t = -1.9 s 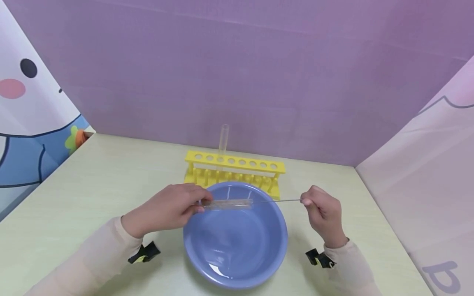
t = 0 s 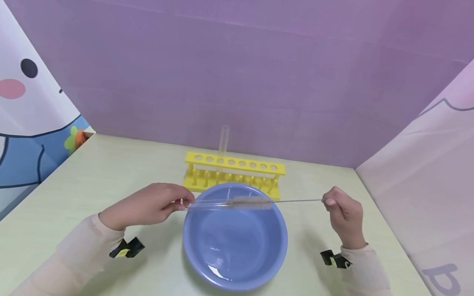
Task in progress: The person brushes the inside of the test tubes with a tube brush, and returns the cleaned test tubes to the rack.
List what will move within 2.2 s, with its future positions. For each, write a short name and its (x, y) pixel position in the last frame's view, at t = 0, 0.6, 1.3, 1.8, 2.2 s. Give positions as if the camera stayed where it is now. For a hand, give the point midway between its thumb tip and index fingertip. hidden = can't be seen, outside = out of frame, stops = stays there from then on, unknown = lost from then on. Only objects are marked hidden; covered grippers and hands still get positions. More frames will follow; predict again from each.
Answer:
clear glass test tube: (184, 205) (181, 198) (186, 169) (188, 150) (193, 131)
wire-handled tube brush: (277, 201) (287, 199) (280, 205) (278, 209) (277, 217)
left hand: (186, 208) (179, 198) (183, 174) (185, 150) (191, 133)
right hand: (325, 202) (334, 200) (322, 199) (316, 199) (312, 204)

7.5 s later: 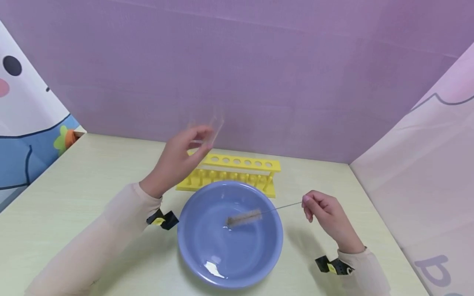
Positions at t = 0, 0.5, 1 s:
clear glass test tube: (205, 146) (190, 166) (183, 185)
wire-handled tube brush: (269, 210) (270, 202) (275, 199)
left hand: (211, 140) (200, 162) (192, 183)
right hand: (304, 205) (310, 198) (318, 195)

